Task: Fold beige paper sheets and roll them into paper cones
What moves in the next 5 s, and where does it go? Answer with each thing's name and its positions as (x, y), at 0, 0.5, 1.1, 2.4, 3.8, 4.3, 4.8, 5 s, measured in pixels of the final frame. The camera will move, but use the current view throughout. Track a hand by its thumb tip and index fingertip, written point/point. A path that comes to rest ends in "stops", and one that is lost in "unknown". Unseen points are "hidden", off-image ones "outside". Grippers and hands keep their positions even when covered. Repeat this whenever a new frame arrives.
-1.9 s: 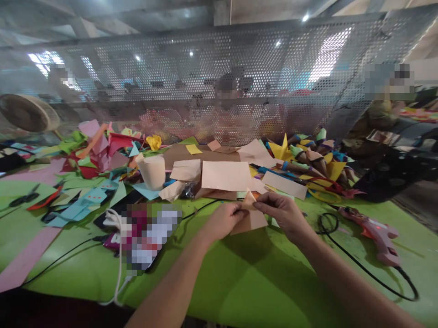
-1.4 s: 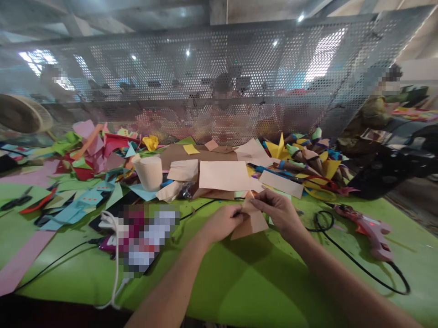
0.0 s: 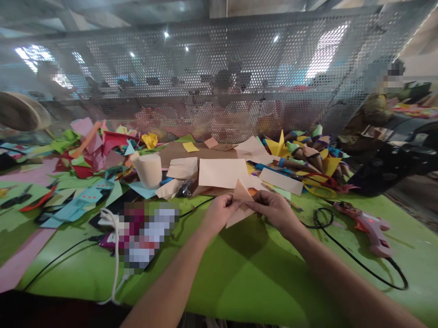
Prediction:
folded beige paper piece: (240, 204) (239, 198) (235, 194) (250, 220) (246, 202) (241, 199) (239, 206) (237, 205)
left hand: (244, 201)/(243, 204) (240, 196)/(241, 198) (238, 194)/(237, 193) (251, 213)/(252, 220) (237, 192)/(243, 203) (240, 198)/(242, 197) (239, 197)/(249, 200) (232, 192)/(248, 201)
right hand: (245, 202)/(253, 206) (249, 199)/(252, 200) (253, 197)/(250, 191) (249, 199)/(253, 204) (260, 196)/(256, 195) (251, 197)/(252, 197) (255, 199)/(251, 196) (254, 199)/(250, 198)

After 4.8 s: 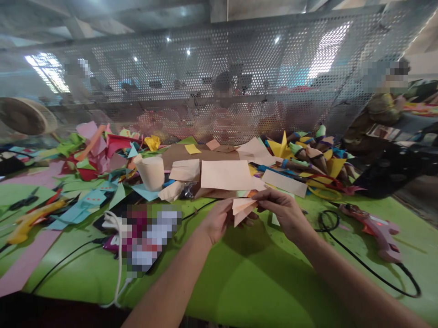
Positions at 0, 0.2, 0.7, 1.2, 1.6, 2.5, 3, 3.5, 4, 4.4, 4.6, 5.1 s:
folded beige paper piece: (242, 209) (240, 207) (242, 203) (243, 201) (243, 202) (244, 201) (245, 204) (248, 207) (252, 191) (254, 205) (261, 207) (258, 196)
left hand: (242, 199)/(252, 203) (234, 194)/(251, 204) (249, 203)/(246, 201) (249, 201)/(246, 201) (250, 201)/(246, 201) (247, 204)/(243, 205) (249, 208)/(247, 213) (244, 202)/(238, 211) (248, 199)/(250, 210) (254, 213)/(256, 222) (255, 214)/(253, 226) (243, 199)/(242, 211)
right hand: (258, 202)/(254, 199) (257, 202)/(253, 201) (255, 200)/(254, 197) (258, 194)/(255, 201) (255, 197)/(260, 207) (252, 202)/(253, 209) (249, 204)/(250, 206) (251, 202)/(258, 208) (254, 199)/(260, 202) (249, 205)/(251, 206) (259, 194)/(262, 199) (260, 193)/(264, 196)

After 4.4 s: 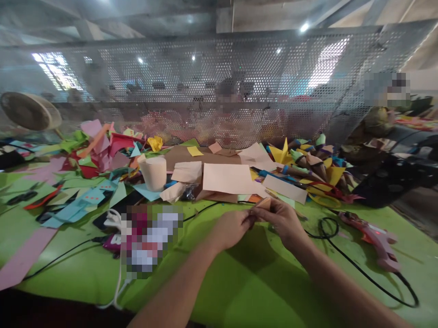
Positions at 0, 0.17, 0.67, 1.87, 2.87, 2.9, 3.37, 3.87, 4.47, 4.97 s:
folded beige paper piece: (256, 209) (263, 211) (261, 200) (250, 189) (272, 184) (272, 184) (259, 184) (246, 185) stops
beige paper sheet: (227, 179) (227, 179) (227, 179) (227, 179) (228, 178) (229, 178) (231, 168) (241, 175) (247, 244) (248, 262)
left hand: (255, 217)/(257, 227) (257, 218)/(254, 230) (245, 202)/(243, 214) (237, 198)/(233, 206) (214, 191)/(219, 181) (213, 192)/(220, 180) (207, 174)/(209, 177) (203, 189)/(207, 175) (225, 270)/(243, 258) (237, 305)/(253, 282)
right hand: (252, 208)/(253, 210) (262, 198)/(264, 203) (262, 197)/(266, 201) (265, 195)/(271, 204) (283, 182)/(283, 194) (284, 182)/(284, 194) (273, 190)/(272, 198) (249, 194)/(253, 190) (291, 258)/(273, 238) (290, 289)/(279, 287)

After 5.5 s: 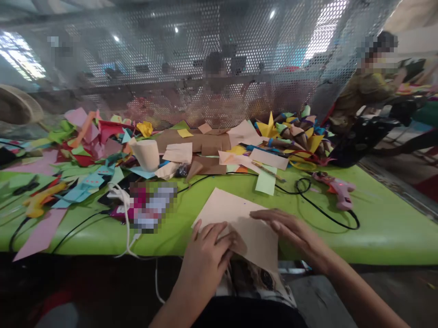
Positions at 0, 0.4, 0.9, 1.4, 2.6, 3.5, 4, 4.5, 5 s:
beige paper sheet: (241, 228) (241, 226) (240, 227) (240, 228) (240, 225) (236, 213) (240, 212) (241, 209) (240, 208)
left hand: (225, 248)/(238, 236) (223, 246)/(238, 235) (222, 246)/(238, 234) (222, 247)/(238, 235) (224, 245)/(236, 236) (219, 226)/(217, 236) stops
right hand: (266, 224)/(253, 219) (248, 202)/(247, 206) (251, 201)/(250, 204) (254, 201)/(254, 205) unknown

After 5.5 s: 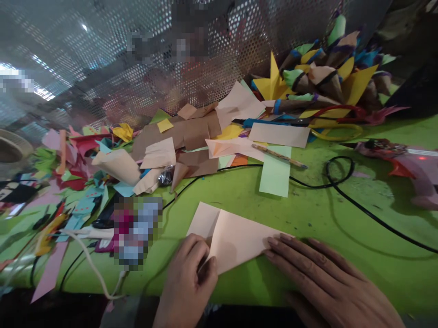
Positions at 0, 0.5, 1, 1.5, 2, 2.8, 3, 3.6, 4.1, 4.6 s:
beige paper sheet: (231, 237) (232, 236) (227, 238) (218, 239) (219, 240) (213, 249) (224, 222) (223, 247) (223, 241) (227, 254)
left hand: (209, 256)/(207, 269) (206, 257)/(208, 267) (206, 256)/(215, 235) (240, 286)/(249, 257) (244, 288)/(245, 258) (191, 326)/(191, 295) outside/(217, 296) (226, 281)/(224, 247) (212, 262)/(214, 233) (214, 284)/(226, 262)
right hand: (292, 286)/(267, 254) (289, 285)/(265, 252) (286, 280)/(261, 250) (286, 280)/(261, 251) (271, 295)/(252, 261) (290, 286)/(276, 250) (294, 290)/(281, 259) outside (268, 270)/(244, 250) (262, 276)/(243, 248)

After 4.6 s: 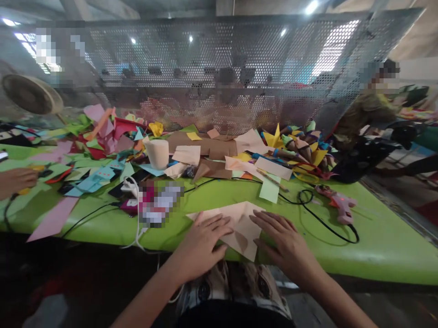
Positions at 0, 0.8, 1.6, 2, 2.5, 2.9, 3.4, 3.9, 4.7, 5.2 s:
beige paper sheet: (237, 226) (236, 234) (233, 218) (233, 217) (231, 216) (232, 216) (233, 219) (241, 220) (236, 220) (232, 214)
blue utility knife: (264, 158) (264, 158) (264, 158) (264, 158) (264, 158) (264, 158) (264, 158) (264, 158) (258, 153) (282, 145)
left hand: (226, 244)/(236, 232) (219, 235)/(228, 228) (216, 225)/(214, 232) (212, 223)/(212, 224) (257, 267)/(254, 231) (255, 265)/(253, 231) (223, 247)/(227, 232) (233, 229)/(237, 208) (238, 238)/(239, 230) (233, 230)/(238, 229)
right hand: (259, 241)/(250, 222) (267, 255)/(253, 236) (259, 228)/(269, 238) (257, 227)/(265, 233) (259, 225)/(264, 230) (265, 253)/(253, 235) (270, 251)/(259, 238) (287, 182)/(280, 179) (261, 155)/(263, 152) (284, 142)/(280, 142)

